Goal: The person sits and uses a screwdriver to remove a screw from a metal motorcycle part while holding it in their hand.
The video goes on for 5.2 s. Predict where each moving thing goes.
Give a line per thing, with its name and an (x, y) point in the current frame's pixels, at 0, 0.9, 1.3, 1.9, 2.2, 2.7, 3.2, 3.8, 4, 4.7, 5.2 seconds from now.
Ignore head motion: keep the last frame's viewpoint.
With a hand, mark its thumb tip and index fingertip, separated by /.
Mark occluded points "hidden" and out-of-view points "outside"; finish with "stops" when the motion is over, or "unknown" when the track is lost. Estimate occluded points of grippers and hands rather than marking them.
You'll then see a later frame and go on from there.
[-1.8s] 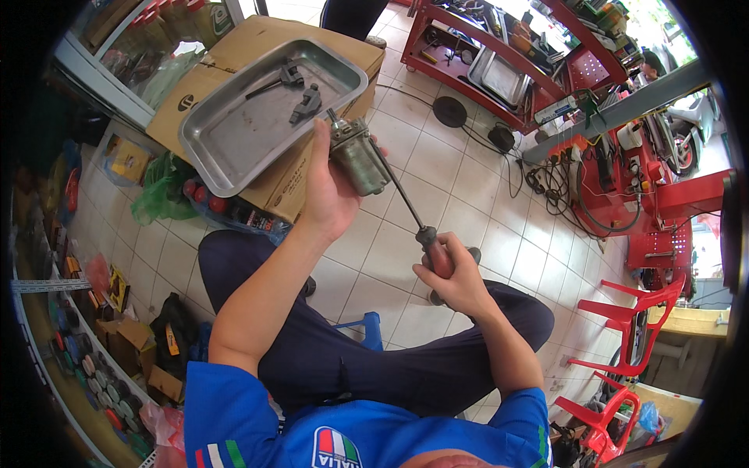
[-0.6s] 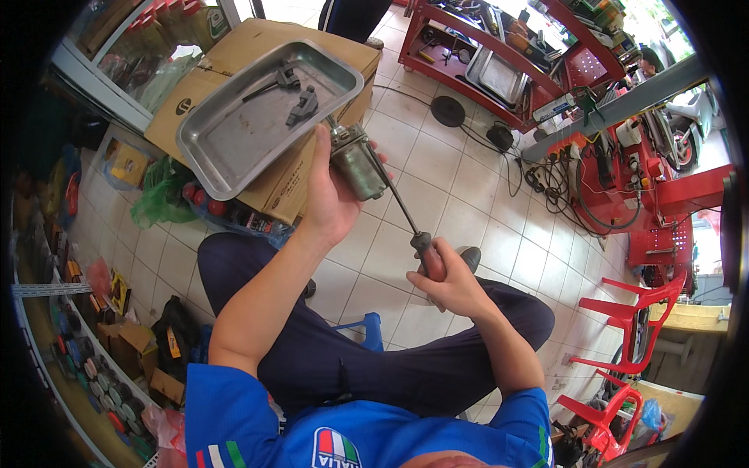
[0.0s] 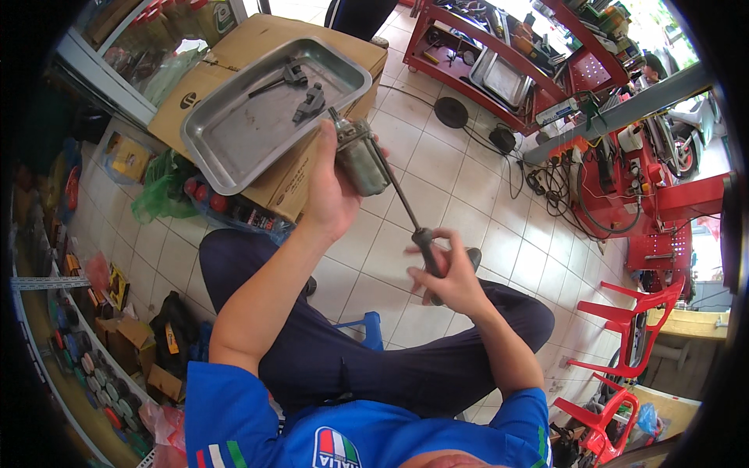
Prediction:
cylindrical metal starter motor: (362, 157) (356, 157) (356, 158) (356, 161) (348, 154) (346, 157) (350, 159) (355, 163) (354, 162) (361, 168) (365, 177)
long screwdriver with red and black handle: (415, 223) (403, 232) (396, 232) (402, 235) (419, 231) (412, 225) (411, 227) (408, 230) (407, 230) (402, 234) (396, 246)
left hand: (317, 125)/(363, 128) (341, 125)/(355, 123) (342, 128)/(354, 123) (332, 127)/(360, 124) (311, 122)/(361, 115) (304, 122)/(360, 108) (308, 125)/(361, 110) (317, 129)/(360, 117) (312, 129)/(362, 115) (322, 135)/(369, 124) (326, 143)/(374, 135)
right hand: (414, 271)/(424, 239) (400, 286)/(408, 247) (401, 288)/(404, 255) (406, 290)/(408, 260) (412, 284)/(419, 256) (412, 281)/(418, 254) (411, 279)/(420, 249) (408, 282)/(416, 253) (410, 285)/(414, 254) (402, 282)/(412, 245) (394, 306)/(394, 274)

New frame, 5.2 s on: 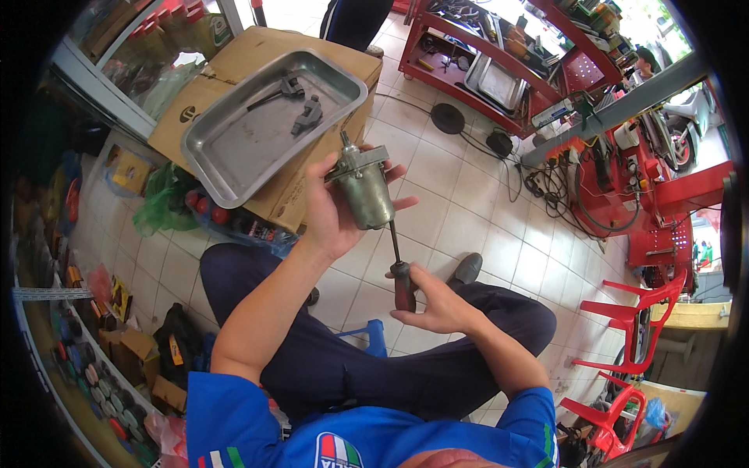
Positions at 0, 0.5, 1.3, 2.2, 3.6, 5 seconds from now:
cylindrical metal starter motor: (364, 187) (361, 183) (343, 158) (366, 170) (371, 179) (363, 167)
long screwdriver with red and black handle: (397, 254) (402, 249) (450, 225) (401, 250) (388, 259) (386, 251)
left hand: (325, 154)/(372, 146) (324, 150)/(374, 147) (295, 132)/(350, 129) (323, 147)/(371, 142) (325, 148)/(374, 147) (328, 142)/(362, 136)
right hand: (397, 313)/(396, 282) (396, 313)/(392, 284) (450, 282)/(447, 259) (411, 300)/(410, 279) (386, 311)/(384, 289) (393, 301)/(397, 278)

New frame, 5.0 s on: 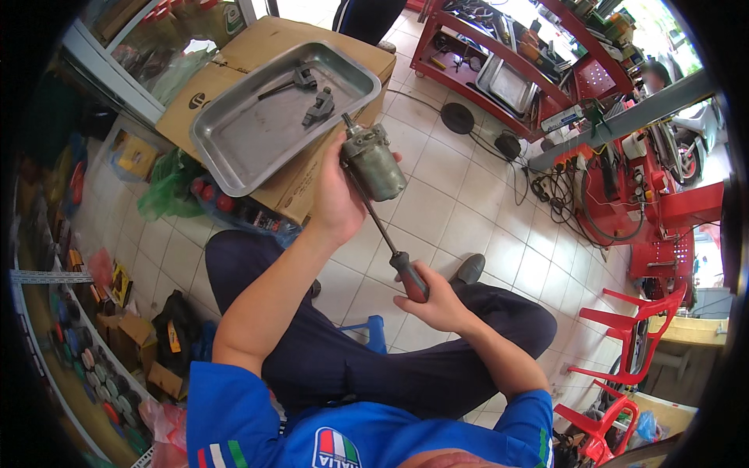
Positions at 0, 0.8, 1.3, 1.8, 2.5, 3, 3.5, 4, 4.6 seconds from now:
cylindrical metal starter motor: (373, 161) (369, 161) (359, 155) (363, 158) (359, 157) (363, 167) (351, 166) (359, 170) (363, 175)
long screwdriver with red and black handle: (392, 247) (392, 245) (424, 232) (425, 231) (414, 231) (397, 242) (392, 237) (394, 237) (392, 243)
left hand: (340, 135)/(374, 131) (335, 133)/(371, 130) (324, 129)/(365, 123) (328, 132)/(370, 126) (327, 131)/(367, 124) (335, 132)/(363, 133) (332, 135)/(352, 132) (341, 142)/(360, 138) (347, 144)/(365, 144)
right hand: (396, 298)/(401, 274) (397, 299)/(399, 283) (422, 285)/(424, 271) (422, 283)/(424, 270) (418, 282)/(422, 252) (400, 297)/(399, 271) (401, 293)/(403, 254) (400, 294)/(402, 258) (393, 300)/(395, 264)

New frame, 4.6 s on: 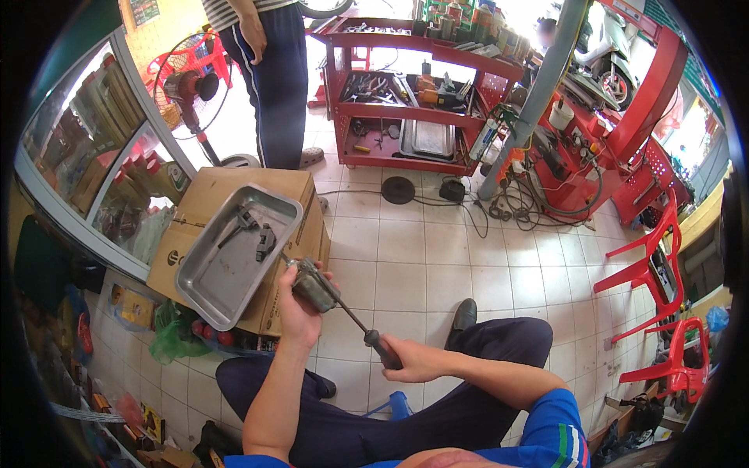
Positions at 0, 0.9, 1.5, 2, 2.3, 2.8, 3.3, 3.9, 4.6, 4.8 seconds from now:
cylindrical metal starter motor: (312, 285) (301, 282) (300, 281) (292, 279) (294, 281) (295, 281) (300, 282) (297, 280) (301, 286) (299, 280)
long screwdriver with red and black handle: (364, 329) (361, 321) (366, 319) (371, 314) (369, 314) (364, 318) (361, 322) (364, 315) (362, 325) (365, 318)
left hand: (290, 267)/(306, 261) (273, 265)/(296, 256) (271, 265)/(297, 255) (254, 267)/(291, 243) (257, 267)/(292, 243) (258, 269)/(295, 240) (264, 269)/(299, 248) stops
right hand: (384, 374)/(375, 344) (387, 361)/(374, 326) (389, 355)/(377, 342) (393, 350)/(382, 340) (393, 350)/(382, 340) (389, 353)/(379, 327) (385, 365)/(375, 334) (382, 355)/(381, 328) (377, 366)/(378, 353) (381, 356)/(380, 338)

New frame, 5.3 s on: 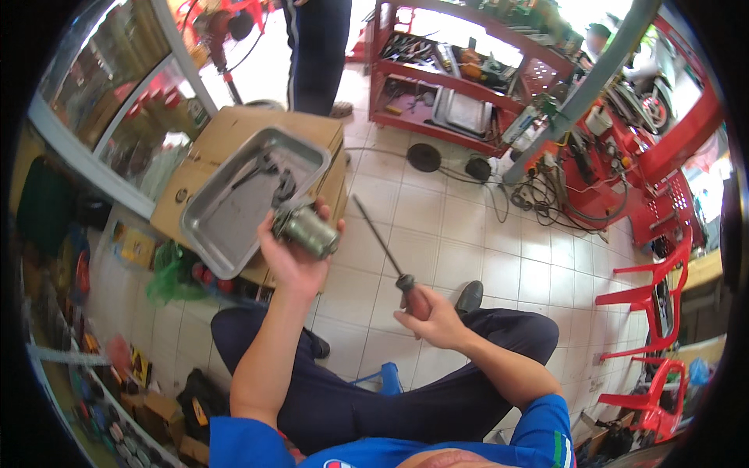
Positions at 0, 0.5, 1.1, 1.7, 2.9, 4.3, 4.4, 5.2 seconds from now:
cylindrical metal starter motor: (307, 228) (324, 230) (333, 233) (331, 239) (329, 239) (311, 239) (307, 238) (334, 277)
long screwdriver with red and black handle: (397, 269) (374, 297) (376, 296) (362, 302) (365, 301) (411, 240) (416, 231) (410, 305)
left hand: (268, 212)/(307, 199) (285, 213)/(320, 206) (294, 216)/(329, 207) (282, 218)/(330, 214) (286, 218)/(329, 216) (264, 217)/(305, 214) (261, 216)/(303, 215) (281, 244)/(335, 253)
right hand: (396, 318)/(402, 307) (387, 336)/(393, 324) (389, 336)/(393, 319) (380, 344)/(377, 317) (382, 335)/(379, 308) (407, 263)/(410, 271) (411, 255)/(413, 264) (400, 323)/(394, 331)

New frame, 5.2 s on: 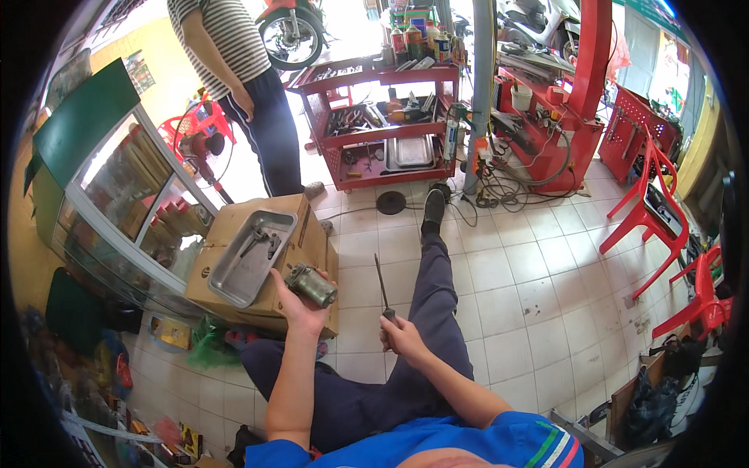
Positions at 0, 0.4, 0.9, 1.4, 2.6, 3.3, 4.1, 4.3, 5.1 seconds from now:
cylindrical metal starter motor: (311, 284) (350, 279) (385, 301) (364, 318) (388, 288) (406, 278) (404, 290) (395, 288) (365, 270)
long screwdriver with red and black handle: (386, 303) (403, 304) (431, 294) (421, 302) (411, 267) (431, 258) (420, 263) (427, 260) (413, 298)
left hand: (272, 269)/(307, 268) (309, 261)/(348, 260) (349, 283)/(387, 283) (335, 296)/(366, 299) (375, 256)/(384, 265) (391, 256)/(394, 259) (389, 260)/(413, 275) (376, 258)/(405, 272) (345, 252)/(361, 254)
right hand: (383, 319)/(383, 329) (398, 318)/(396, 327) (420, 306)/(418, 313) (403, 307)/(399, 305) (391, 278)/(390, 273) (419, 262)/(409, 269) (416, 267)/(408, 282) (420, 263)/(415, 272) (418, 314)/(421, 305)

